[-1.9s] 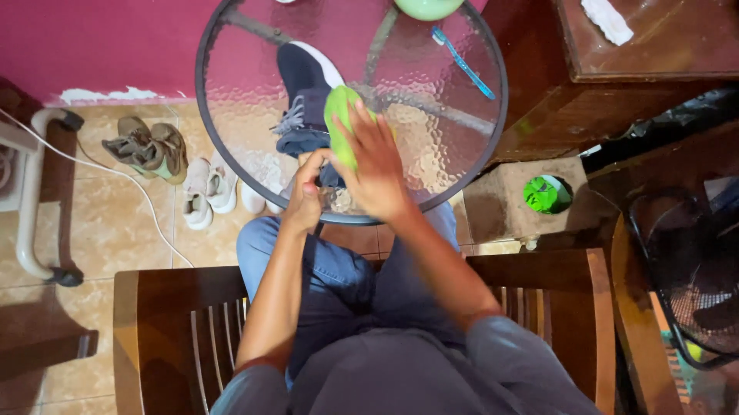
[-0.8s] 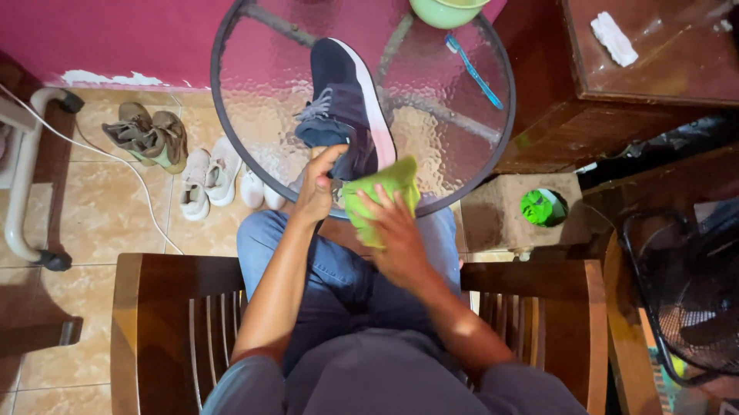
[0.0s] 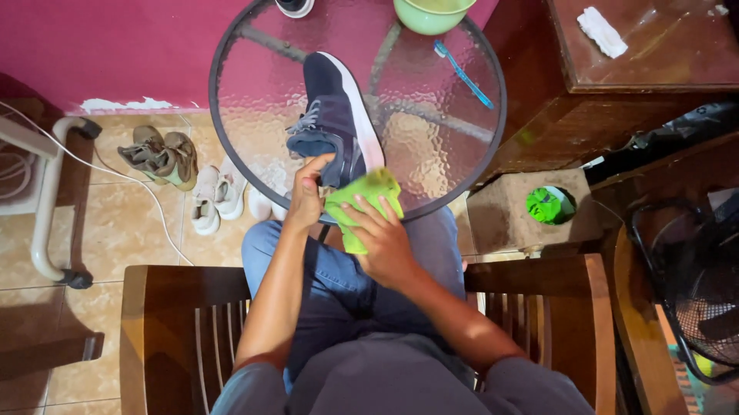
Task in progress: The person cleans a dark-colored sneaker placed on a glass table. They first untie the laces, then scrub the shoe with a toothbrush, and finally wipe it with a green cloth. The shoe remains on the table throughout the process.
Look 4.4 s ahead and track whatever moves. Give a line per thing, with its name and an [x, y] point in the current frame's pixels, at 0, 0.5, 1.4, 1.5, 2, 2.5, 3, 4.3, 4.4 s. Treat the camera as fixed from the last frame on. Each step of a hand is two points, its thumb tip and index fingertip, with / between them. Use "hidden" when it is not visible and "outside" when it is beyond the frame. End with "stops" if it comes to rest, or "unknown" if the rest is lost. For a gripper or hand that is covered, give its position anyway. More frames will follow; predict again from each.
navy sneaker with gray laces: [338, 122] [333, 119] [361, 108] [369, 108] [408, 114] [408, 141] [377, 153] [369, 152] [364, 158]
green cloth: [365, 204] [372, 162] [391, 176] [392, 174] [415, 152] [434, 178] [401, 128] [384, 120] [377, 119]
left hand: [298, 183]/[341, 156] [303, 178]/[343, 157] [370, 194]/[346, 187] [379, 200]/[363, 190] [389, 203]/[387, 187] [400, 143]/[379, 139] [376, 118]/[386, 131] [362, 116]/[372, 125] [357, 112]/[367, 122]
right hand: [350, 237]/[347, 228] [367, 204]/[381, 165] [386, 197]/[380, 169] [381, 198]/[381, 167] [396, 177]/[398, 148] [441, 184]/[448, 161] [384, 148]/[393, 112] [371, 115]/[371, 97] [365, 123]/[367, 100]

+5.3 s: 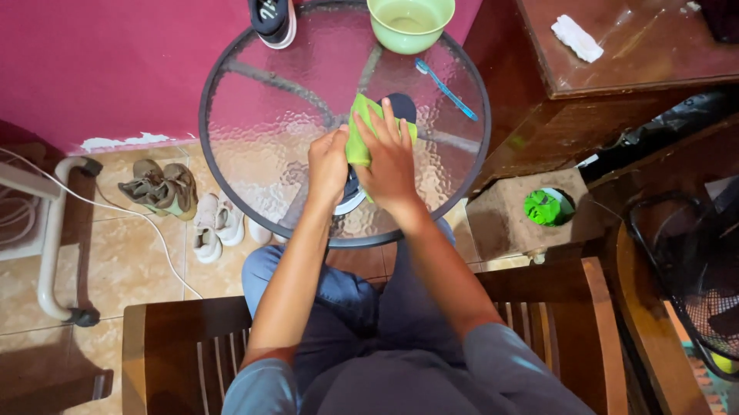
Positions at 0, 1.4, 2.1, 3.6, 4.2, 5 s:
navy sneaker with gray laces: [354, 176] [384, 152] [371, 142] [367, 136] [369, 138] [363, 146]
green cloth: [369, 129] [418, 194] [408, 158] [382, 178] [379, 186] [375, 197]
left hand: [345, 125]/[358, 138] [371, 146]/[366, 156] [367, 135]/[362, 150] [360, 122]/[357, 143] [356, 125]/[356, 140] [357, 142]/[351, 140]
right hand: [360, 163]/[353, 118] [418, 185]/[417, 196] [374, 169]/[387, 138] [365, 197]/[371, 160] [357, 220]/[354, 178] [353, 225]/[352, 205]

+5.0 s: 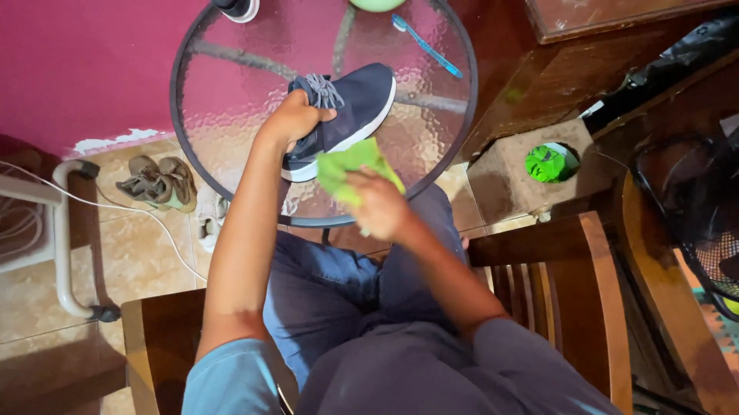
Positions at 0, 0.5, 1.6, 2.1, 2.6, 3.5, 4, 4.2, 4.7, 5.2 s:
navy sneaker with gray laces: [341, 118] [343, 117] [329, 145] [328, 141] [326, 146] [310, 139] [306, 148] [290, 152] [271, 160] [288, 158]
green cloth: [356, 171] [326, 194] [493, 111] [442, 87] [430, 81] [383, 129] [354, 101] [318, 130] [279, 111] [297, 114]
left hand: [333, 114]/[328, 113] [331, 114]/[325, 111] [324, 151]/[322, 142] [323, 143]/[310, 139] [327, 150]/[315, 144] [330, 124]/[307, 123] [316, 123]/[303, 113] [290, 119]/[278, 117] [243, 130]/[237, 125] [278, 123]/[271, 114]
right hand: [337, 202]/[333, 181] [311, 242]/[304, 221] [483, 142]/[487, 110] [427, 104]/[437, 94] [413, 106]/[427, 87] [364, 167]/[362, 145] [350, 118]/[348, 113] [317, 165]/[308, 145] [281, 148]/[269, 122] [297, 156]/[286, 124]

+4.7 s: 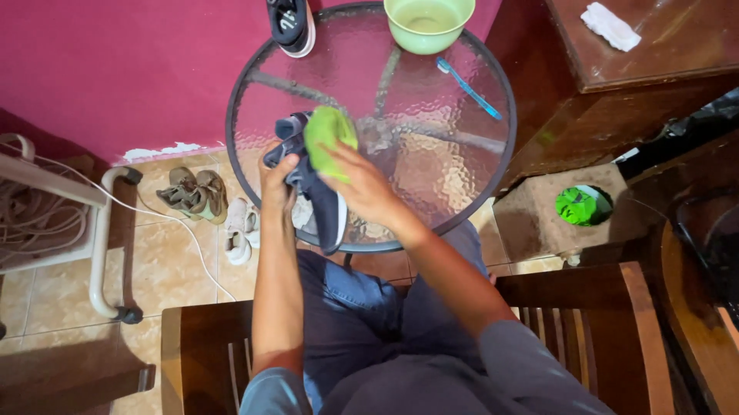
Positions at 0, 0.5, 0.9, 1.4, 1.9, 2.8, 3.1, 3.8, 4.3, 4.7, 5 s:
navy sneaker with gray laces: [314, 184] [332, 185] [353, 176] [350, 180] [352, 177] [355, 176] [359, 174] [358, 174] [359, 173] [358, 172] [323, 161]
green cloth: [330, 141] [348, 145] [385, 152] [375, 159] [376, 159] [385, 144] [390, 169] [388, 141] [443, 187] [412, 169] [356, 195]
left hand: [292, 155]/[286, 149] [327, 151]/[321, 142] [370, 161]/[313, 129] [342, 168]/[319, 129] [342, 172]/[322, 132] [344, 173]/[322, 136] [345, 172]/[323, 136] [346, 171]/[321, 135] [377, 228]/[332, 188] [362, 248]/[362, 233] [337, 237]/[327, 222]
right hand: [328, 175]/[321, 150] [343, 184]/[336, 153] [377, 176]/[375, 152] [356, 206]/[352, 175] [360, 205]/[356, 183] [367, 182]/[376, 162] [395, 179]/[397, 170] [378, 174]/[374, 161] [464, 192]/[455, 211] [422, 189]/[419, 170] [344, 257]/[349, 236]

